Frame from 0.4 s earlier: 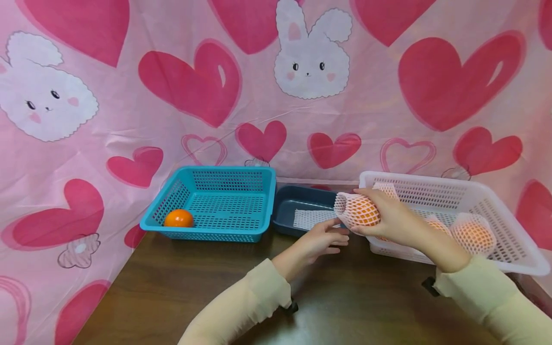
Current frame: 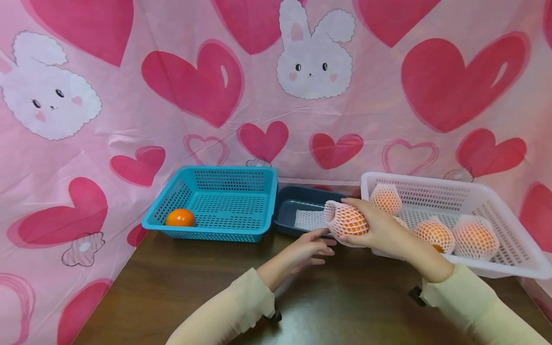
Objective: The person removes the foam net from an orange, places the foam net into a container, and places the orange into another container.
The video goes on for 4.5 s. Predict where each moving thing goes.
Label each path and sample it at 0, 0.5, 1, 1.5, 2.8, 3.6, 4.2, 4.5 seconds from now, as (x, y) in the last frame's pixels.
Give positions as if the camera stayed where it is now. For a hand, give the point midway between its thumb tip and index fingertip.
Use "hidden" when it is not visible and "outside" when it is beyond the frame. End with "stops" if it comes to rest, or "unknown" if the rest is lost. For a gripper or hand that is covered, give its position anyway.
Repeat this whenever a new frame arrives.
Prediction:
orange: (352, 221) (329, 248) (317, 258) (318, 259) (322, 268) stops
white foam net: (345, 220) (323, 247) (312, 258) (313, 258) (319, 265) stops
left hand: (333, 241) (314, 254) (308, 263) (305, 261) (310, 256) (310, 252) (315, 262) (314, 262)
right hand: (343, 221) (320, 247) (308, 257) (310, 257) (314, 256) (311, 256) (318, 260) (320, 259)

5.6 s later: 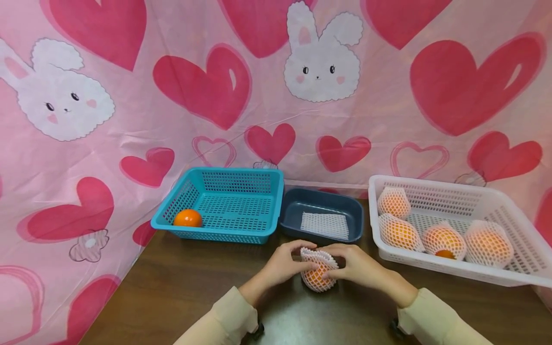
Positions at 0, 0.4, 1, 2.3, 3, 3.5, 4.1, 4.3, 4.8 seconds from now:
orange: (319, 274) (320, 274) (319, 272) (318, 272) (317, 272) (312, 270) (309, 269) (306, 268) (303, 265)
white foam net: (318, 267) (319, 267) (319, 267) (319, 267) (317, 266) (313, 262) (310, 263) (307, 262) (304, 258)
left hand: (318, 259) (317, 264) (315, 262) (315, 262) (311, 256) (311, 253) (308, 254) stops
right hand: (319, 267) (322, 266) (321, 263) (321, 267) (322, 262) (317, 266) (314, 259) (311, 257) (306, 258)

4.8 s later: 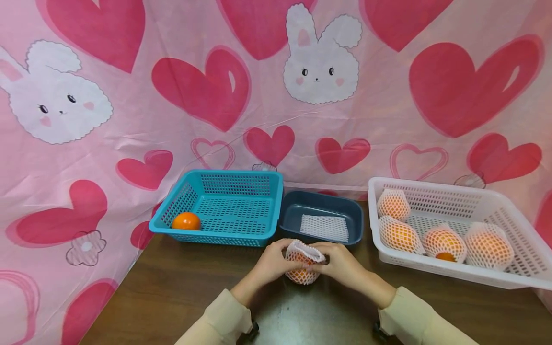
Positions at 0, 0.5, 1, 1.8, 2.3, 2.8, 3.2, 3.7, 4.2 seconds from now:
white foam net: (304, 261) (304, 262) (302, 260) (302, 258) (308, 248) (316, 223) (320, 212) (311, 205) (302, 205)
left hand: (305, 257) (302, 258) (304, 256) (305, 273) stops
right hand: (306, 261) (309, 260) (307, 259) (306, 259) (313, 247) (323, 221) (328, 213) (320, 206) (314, 201)

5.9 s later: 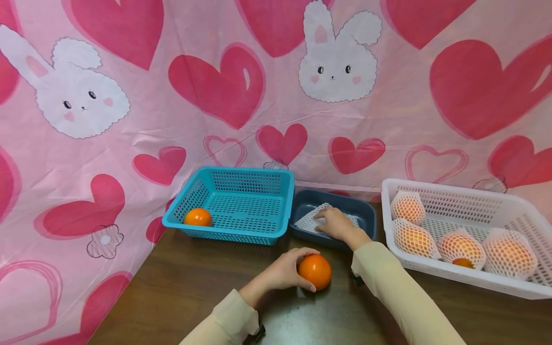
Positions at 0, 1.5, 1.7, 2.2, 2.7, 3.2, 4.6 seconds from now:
orange: (315, 272) (316, 266) (313, 262) (301, 250) (282, 233) (264, 221) (233, 201)
white foam net: (312, 218) (314, 222) (313, 222) (323, 216) stops
left hand: (319, 272) (320, 264) (316, 260) (303, 247) (283, 230) (264, 217) (230, 197)
right hand: (315, 225) (317, 215) (315, 216) (308, 221) (299, 227) (293, 224) (286, 218)

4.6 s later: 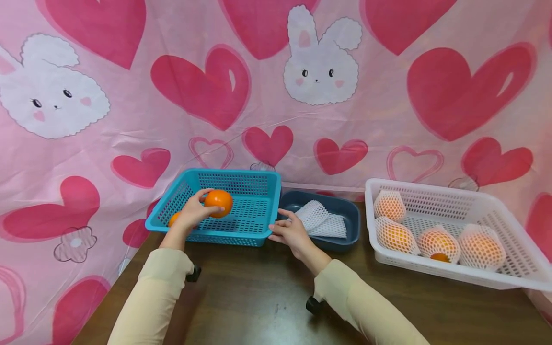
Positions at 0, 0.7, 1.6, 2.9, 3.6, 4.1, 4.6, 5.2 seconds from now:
orange: (218, 202) (248, 207) stops
left hand: (216, 199) (227, 210) (237, 209) (251, 212) (279, 219) (301, 223) (329, 225) (360, 225)
right hand: (273, 219) (274, 219) (273, 219) (290, 214) (319, 211) (348, 210) (374, 216) (392, 217)

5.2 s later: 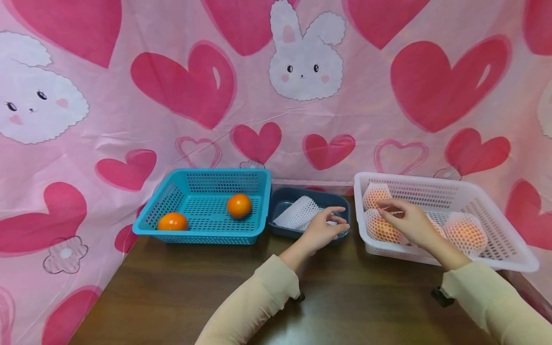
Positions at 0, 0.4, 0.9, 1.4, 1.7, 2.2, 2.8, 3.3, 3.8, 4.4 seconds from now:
orange wrapped in foam net: (383, 228) (383, 228) (380, 227) (378, 225) (378, 224) (379, 222) (380, 219) (380, 214) (377, 210) (349, 220)
left hand: (350, 219) (361, 225) (362, 225) (365, 225) (365, 225) (365, 226) (364, 227) (363, 231) (353, 236) (335, 242)
right hand: (380, 209) (382, 212) (381, 218) (377, 225) (378, 226) (380, 225) (379, 221) (377, 217) (372, 213) (346, 224)

